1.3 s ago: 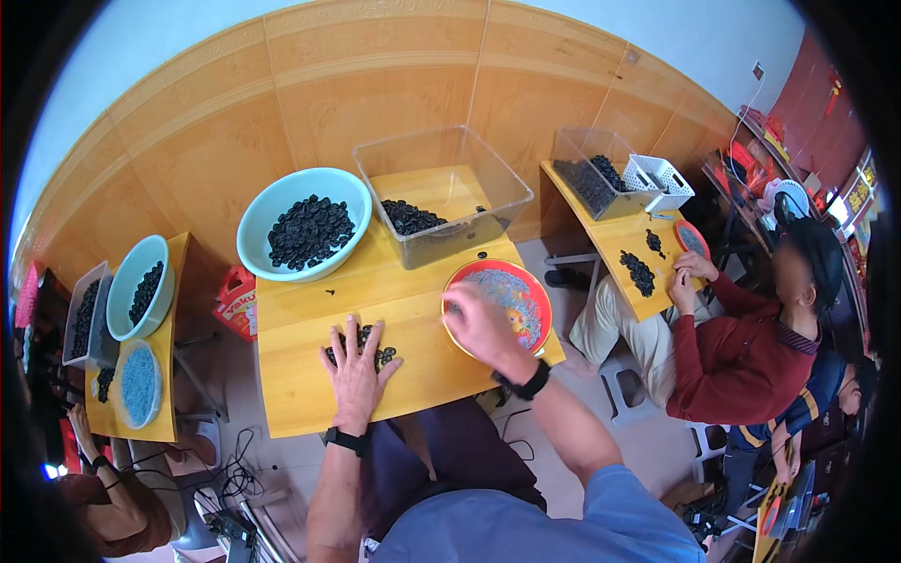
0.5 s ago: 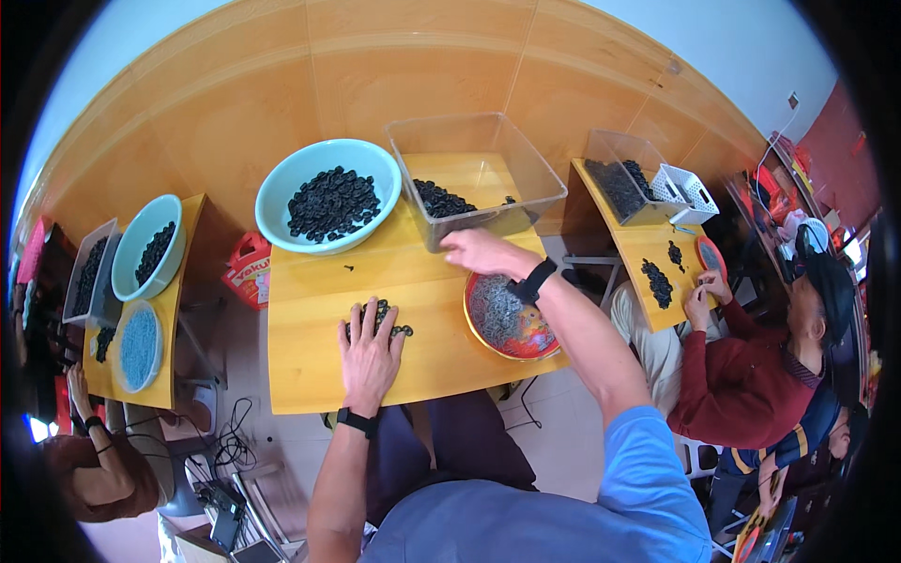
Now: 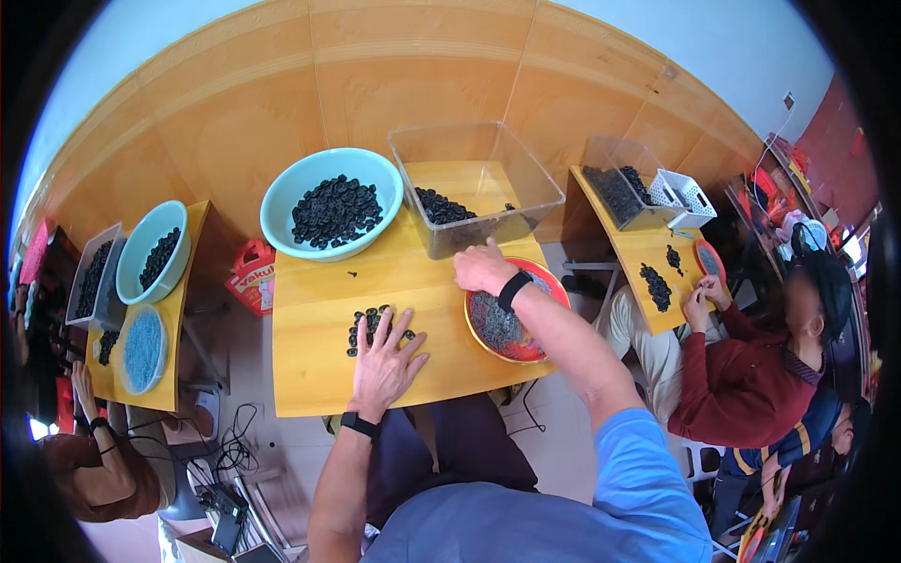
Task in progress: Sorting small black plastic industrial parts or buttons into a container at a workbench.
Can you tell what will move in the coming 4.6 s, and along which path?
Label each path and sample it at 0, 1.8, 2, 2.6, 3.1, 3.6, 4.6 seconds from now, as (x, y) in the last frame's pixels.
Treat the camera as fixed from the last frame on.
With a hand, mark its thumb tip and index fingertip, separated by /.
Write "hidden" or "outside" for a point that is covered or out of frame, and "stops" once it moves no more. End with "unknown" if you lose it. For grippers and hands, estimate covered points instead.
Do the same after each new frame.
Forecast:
red round tray of small metal parts: (515, 310) (524, 326) (507, 321) (495, 316) (495, 316) (493, 316) (515, 314)
left hand: (425, 356)/(421, 333) (456, 321)/(450, 291) (420, 327)/(406, 297) (410, 274)/(394, 264) (435, 228)/(439, 217) (427, 260)/(417, 222) (425, 277)/(418, 228)
right hand: (467, 271)/(468, 271) (572, 322)/(571, 318) (552, 317)/(553, 314) (550, 217)/(553, 223) (549, 208)/(544, 205) (504, 376)/(510, 362) (508, 233)/(510, 224)

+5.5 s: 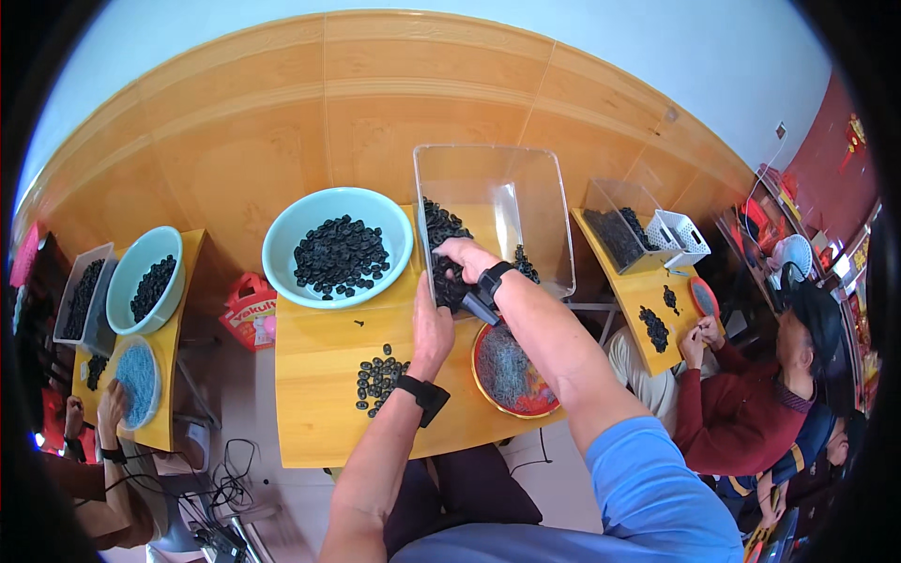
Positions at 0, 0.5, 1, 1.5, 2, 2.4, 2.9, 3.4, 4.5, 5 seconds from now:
small batch of black oval buttons: (379, 381) (379, 381) (379, 381) (370, 404) (351, 355) (352, 355) (343, 331) (340, 342) stops
handful of black plastic parts: (449, 267) (473, 231) (479, 231) (464, 264) (431, 374) (421, 371) (419, 361) (403, 361) (413, 372) (409, 375)
left hand: (440, 310)/(427, 272) (434, 279)/(429, 261) (431, 325)/(408, 296) (390, 370)/(390, 344) (397, 387)/(398, 354) (401, 407)/(401, 367) (379, 385)/(364, 331) (417, 394)/(393, 338) (411, 383)/(388, 339) (400, 405)/(381, 370)
right hand: (430, 254)/(431, 253) (456, 227)/(459, 227) (462, 227)/(468, 226) (445, 261)/(445, 258) (413, 376)/(413, 368) (403, 374)/(406, 367) (407, 371)/(408, 365) (401, 367)/(405, 353) (446, 386)/(444, 366) (446, 406)/(448, 398)

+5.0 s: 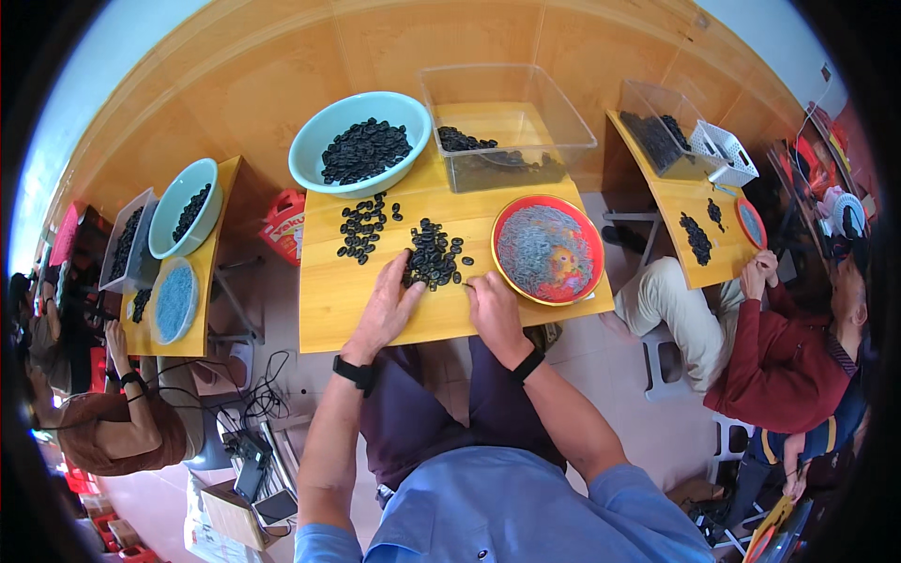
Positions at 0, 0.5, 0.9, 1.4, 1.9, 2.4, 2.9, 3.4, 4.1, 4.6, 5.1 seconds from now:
single black plastic part: hidden (433, 283) hidden hidden hidden (435, 305) (432, 300) stops
left hand: (421, 287)/(404, 252) (426, 298)/(425, 281) (444, 301)/(439, 293) (444, 303)/(441, 299) (437, 311)/(438, 306) (431, 307)/(430, 301) (427, 303)/(428, 299) stops
right hand: (469, 292)/(472, 284) (470, 285)/(473, 282) (452, 307)/(455, 306) (451, 310)/(455, 309) (446, 311)/(454, 308) (582, 276)/(580, 274) (571, 261)/(568, 258) (577, 259)/(574, 257) (578, 265)/(568, 266) (577, 258)/(568, 255) (567, 256)/(563, 259)

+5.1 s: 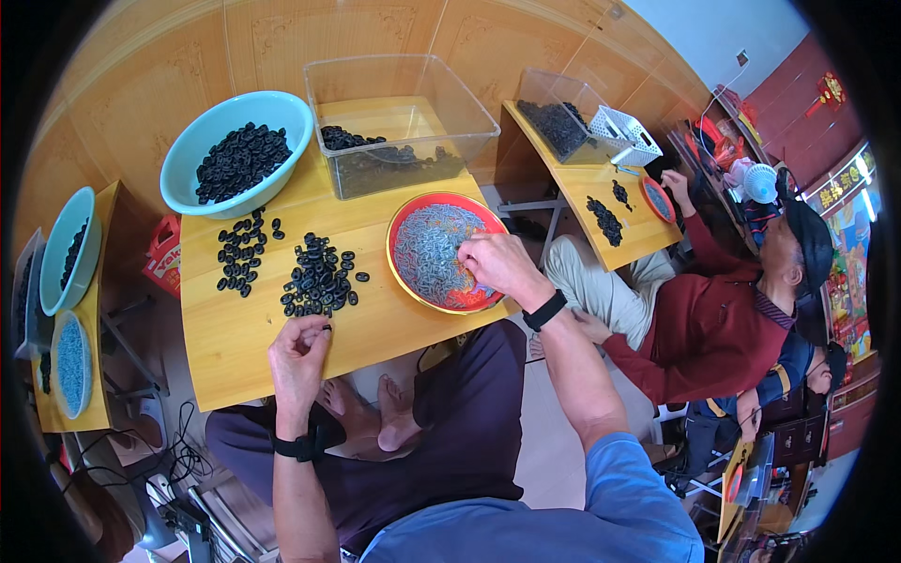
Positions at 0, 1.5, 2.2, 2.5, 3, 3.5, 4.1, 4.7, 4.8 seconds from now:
right hand: (474, 258)/(469, 261) (347, 328)/(344, 327) (340, 328)/(338, 324) (339, 329)/(339, 325) (340, 328)/(340, 323) (341, 324)/(342, 321) (363, 305)/(365, 293) (359, 311)/(356, 305) (357, 311)/(353, 302)

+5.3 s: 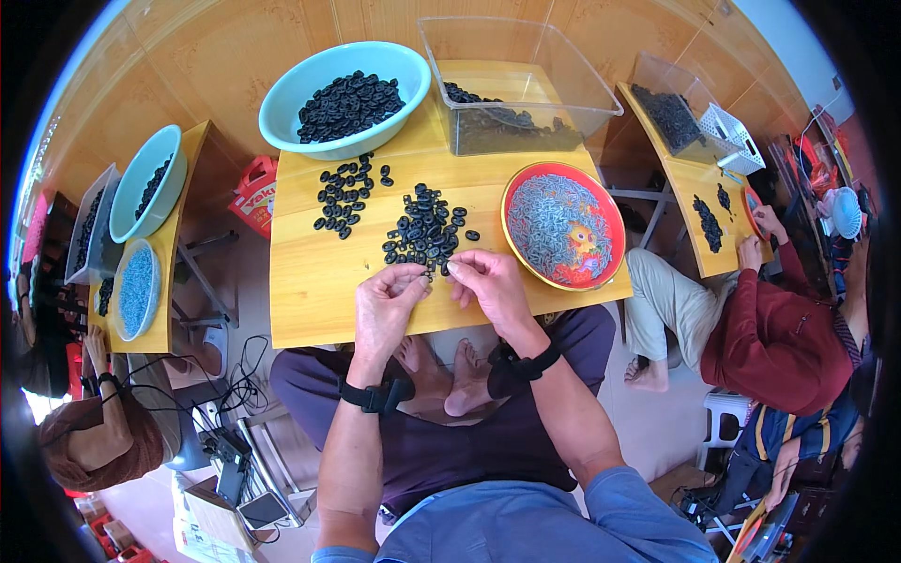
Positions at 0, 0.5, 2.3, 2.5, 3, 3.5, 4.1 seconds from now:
single black plastic part: (428, 274) (427, 273) (435, 276) (436, 288) (441, 295) (438, 297) hidden
single black plastic part: (445, 269) (440, 273) (437, 276) (438, 288) (444, 295) (442, 296) hidden
left hand: (425, 279)/(424, 270) (423, 279)/(424, 271) (428, 280)/(428, 272) (441, 299)/(439, 275) (453, 304)/(444, 282) (451, 302)/(440, 289) (420, 278)/(417, 258)
right hand: (452, 264)/(446, 269) (447, 272)/(442, 270) (444, 279)/(437, 272) (445, 279)/(442, 267) (447, 285)/(450, 274) (443, 291)/(449, 285) (440, 169)/(436, 154)

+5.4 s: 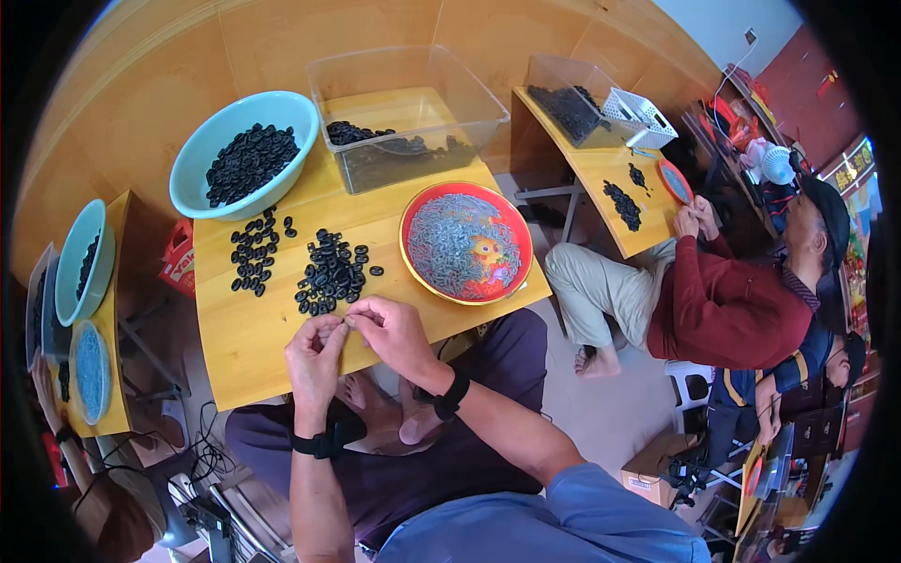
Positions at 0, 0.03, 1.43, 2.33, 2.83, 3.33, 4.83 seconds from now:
right hand: (355, 317)/(353, 312) (356, 317)/(353, 312) (491, 254)/(487, 255) (371, 318)/(372, 312) (367, 321)/(368, 315) (366, 324)/(368, 317) (383, 294)/(380, 289)

